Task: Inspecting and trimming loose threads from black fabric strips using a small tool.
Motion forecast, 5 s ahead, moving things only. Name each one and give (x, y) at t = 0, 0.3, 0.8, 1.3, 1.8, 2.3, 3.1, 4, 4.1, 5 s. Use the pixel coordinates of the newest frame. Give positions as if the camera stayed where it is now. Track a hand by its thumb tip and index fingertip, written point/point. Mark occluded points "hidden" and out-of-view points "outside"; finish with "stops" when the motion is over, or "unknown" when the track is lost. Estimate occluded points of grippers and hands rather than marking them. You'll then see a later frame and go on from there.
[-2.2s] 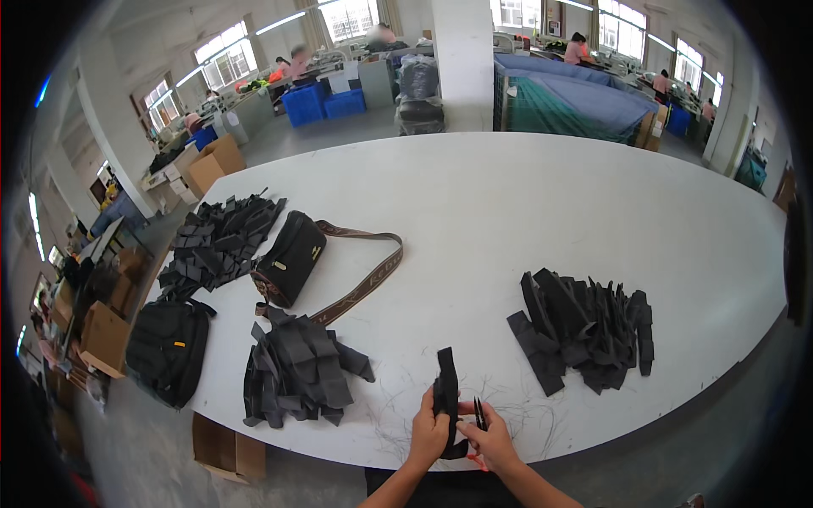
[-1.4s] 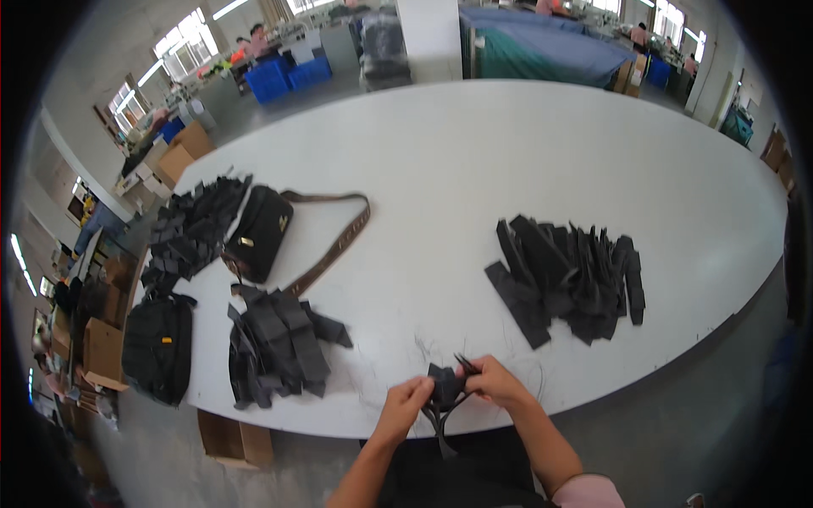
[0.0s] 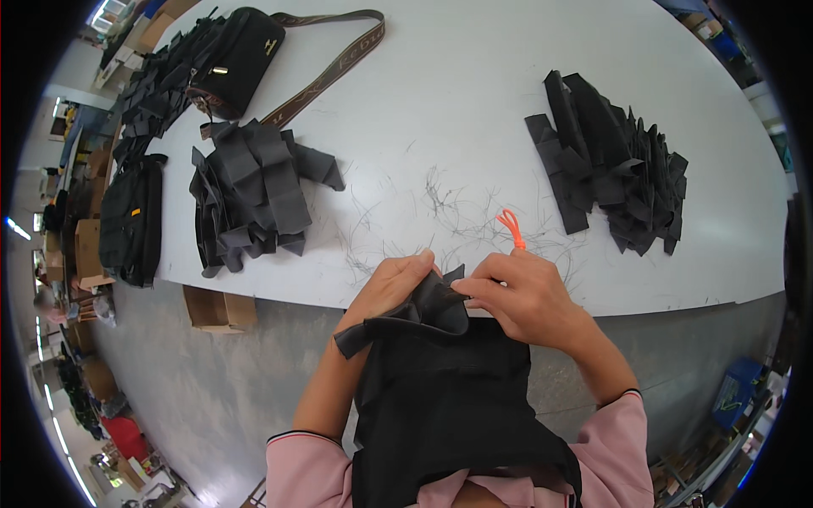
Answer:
black fabric strip: (426, 312) (421, 323) (419, 329) (448, 289) (433, 266) (426, 260) (411, 259) (406, 260) (402, 258) (404, 269)
thread snips with orange cord: (467, 296) (467, 307) (465, 324) (464, 339) (487, 290) (464, 308) (462, 305) (477, 296) (446, 284) (440, 336)
left hand: (427, 246)/(437, 284) (430, 257)/(436, 297) (434, 264)/(438, 304) (434, 271)/(440, 276) (442, 305)/(429, 266) (439, 295)/(416, 256) (433, 294)/(414, 255) (420, 273)/(426, 248) (405, 261)/(422, 242) (368, 255)/(427, 238)
right hand: (478, 296)/(470, 285) (472, 305)/(457, 301) (468, 317)/(468, 314) (466, 324)/(456, 311) (483, 305)/(480, 277) (475, 316)/(471, 293) (448, 311)/(460, 299) (462, 302)/(472, 281) (435, 293)/(444, 270) (433, 338)/(435, 324)

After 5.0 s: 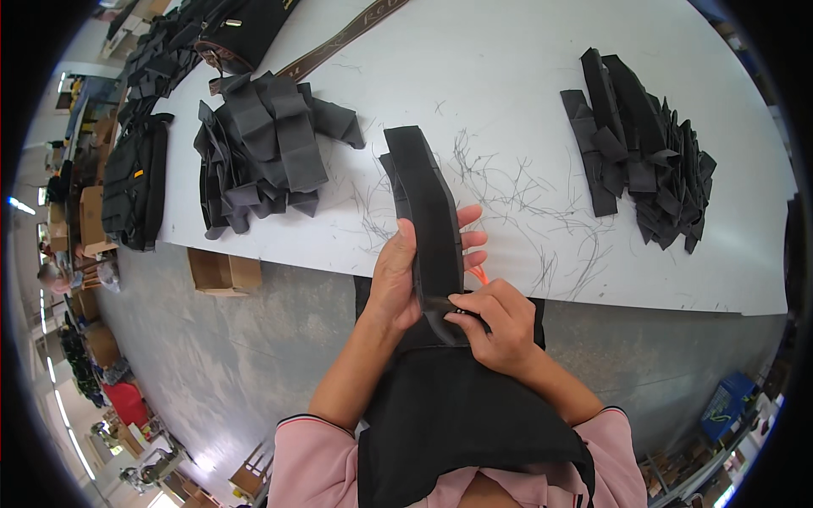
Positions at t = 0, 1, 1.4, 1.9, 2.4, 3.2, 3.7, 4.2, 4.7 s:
thread snips with orange cord: (462, 311) (467, 284) (492, 276) (491, 273) (448, 287) (441, 295) (447, 301) (450, 297) (462, 293)
left hand: (394, 216)/(456, 204) (411, 228)/(461, 212) (406, 228)/(448, 226) (409, 225)/(444, 231) (430, 248)/(429, 271) (436, 247)/(435, 274) (433, 247)/(428, 274) (434, 246)/(432, 270) (429, 241)/(448, 229)
right hand: (454, 313)/(458, 299) (466, 285)/(473, 270) (490, 281)/(500, 266) (489, 280)/(493, 267) (448, 293)/(455, 280) (440, 300)/(442, 283) (444, 303)/(450, 288) (445, 298)/(450, 282) (457, 304)/(463, 284)

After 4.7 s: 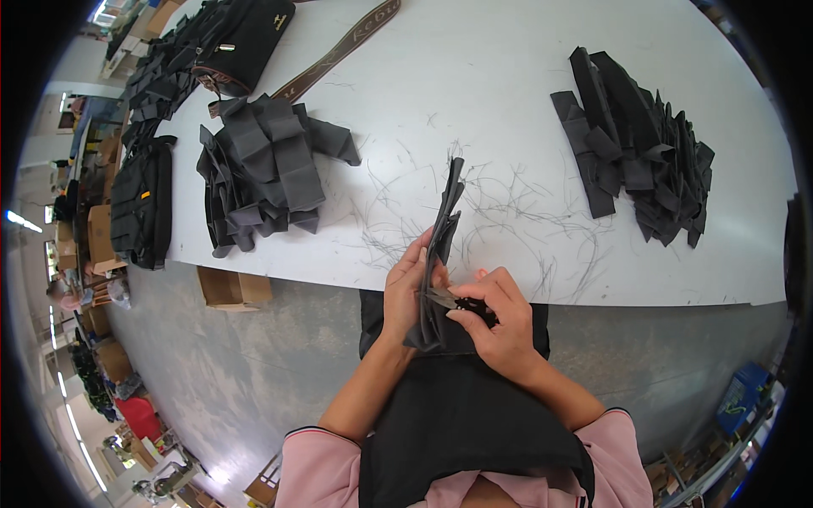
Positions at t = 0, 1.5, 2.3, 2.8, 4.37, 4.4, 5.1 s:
black fabric strip: (436, 254) (447, 279) (446, 291) (444, 293) (451, 262) (451, 262) (441, 264)
thread snips with orange cord: (460, 302) (480, 302) (510, 277) (503, 277) (498, 245) (499, 245) (512, 250)
left hand: (427, 253)/(445, 240) (418, 257)/(431, 239) (423, 257)/(459, 251) (418, 259)/(458, 259) (458, 274)/(464, 239) (460, 275)/(465, 240) (455, 281)/(462, 245)
right hand: (455, 313)/(460, 294) (450, 305)/(449, 298) (505, 282)/(509, 265) (499, 284)/(502, 266) (499, 256)/(496, 242) (500, 256)/(497, 243) (513, 261)/(516, 251)

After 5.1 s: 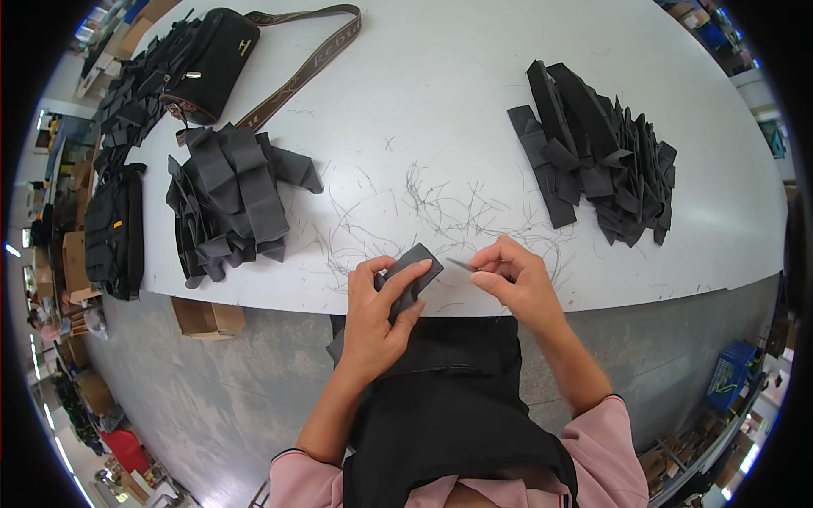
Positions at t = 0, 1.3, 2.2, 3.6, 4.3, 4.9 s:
black fabric strip: (404, 287) (420, 297) (426, 300) (409, 301) (417, 300) (423, 302)
thread snips with orange cord: (473, 268) (452, 297) (445, 298) (492, 313) (466, 285) (441, 288)
left hand: (418, 302)/(422, 267) (427, 298)/(424, 279) (432, 306)/(423, 278) (414, 313)/(412, 284) (423, 315)/(415, 273) (430, 320)/(421, 280)
right hand: (474, 278)/(476, 268) (450, 298)/(452, 279) (448, 304)/(450, 287) (462, 317)/(469, 295) (466, 290)/(469, 270) (455, 301)/(440, 275)

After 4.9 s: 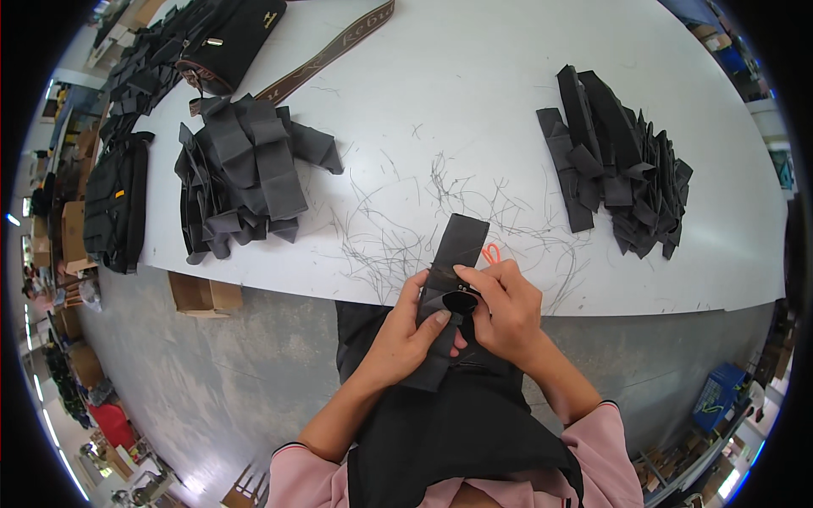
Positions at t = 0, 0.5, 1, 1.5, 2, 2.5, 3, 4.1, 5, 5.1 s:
black fabric strip: (442, 295) (443, 296) (443, 294) (431, 282) (430, 284) (437, 298) (411, 267) (396, 241) stops
thread snips with orange cord: (462, 282) (464, 279) (481, 272) (481, 302) (460, 310) (450, 315) (468, 296) (435, 337) (436, 338) (446, 341)
left hand: (448, 314)/(440, 272) (448, 312)/(444, 270) (447, 305)/(444, 266) (432, 294)/(434, 265) (428, 298)/(435, 272) (438, 318)/(437, 283) (409, 266)/(420, 254) (382, 231)/(400, 225) stops
right hand: (474, 296)/(464, 269) (476, 290)/(467, 263) (478, 277)/(477, 257) (477, 312)/(477, 292) (478, 322)/(470, 305) (465, 323)/(453, 305) (465, 307)/(461, 286) (443, 342)/(434, 325) (442, 349)/(434, 331) (450, 348)/(444, 330)

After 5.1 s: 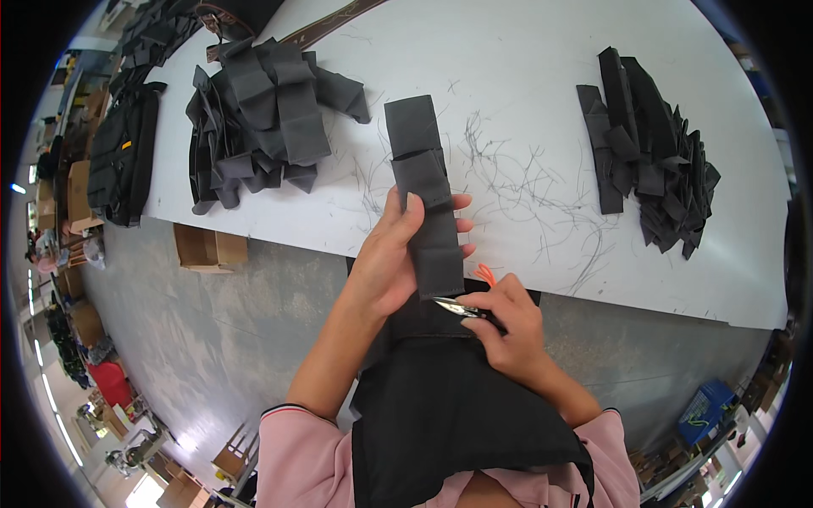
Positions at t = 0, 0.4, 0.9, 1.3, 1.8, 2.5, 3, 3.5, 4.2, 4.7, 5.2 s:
black fabric strip: (427, 198) (424, 212) (428, 216) (430, 217) (430, 216) (434, 216) (466, 242) (424, 283) (425, 290) (431, 290) (439, 291)
thread snips with orange cord: (466, 310) (451, 350) (483, 287) (502, 274) (477, 284) (486, 278) (545, 202) (519, 227) (492, 270) (500, 273) (483, 266)
left hand: (414, 188)/(434, 182) (414, 182)/(431, 171) (423, 193)/(434, 184) (427, 198)/(432, 184) (423, 196)/(432, 184) (418, 199)/(439, 188) (460, 276)/(444, 233) (446, 266)/(432, 250) (444, 262)/(433, 245) (454, 272)/(429, 254) (466, 283)/(432, 259)
right hand: (470, 318)/(466, 298) (464, 327)/(450, 320) (488, 295)/(494, 270) (493, 293)/(503, 262) (486, 295)/(485, 278) (480, 286)/(491, 264) (509, 201)/(507, 208) (494, 224)/(495, 216) (491, 280)/(503, 257) (493, 279)/(499, 260) (477, 272)/(485, 256)

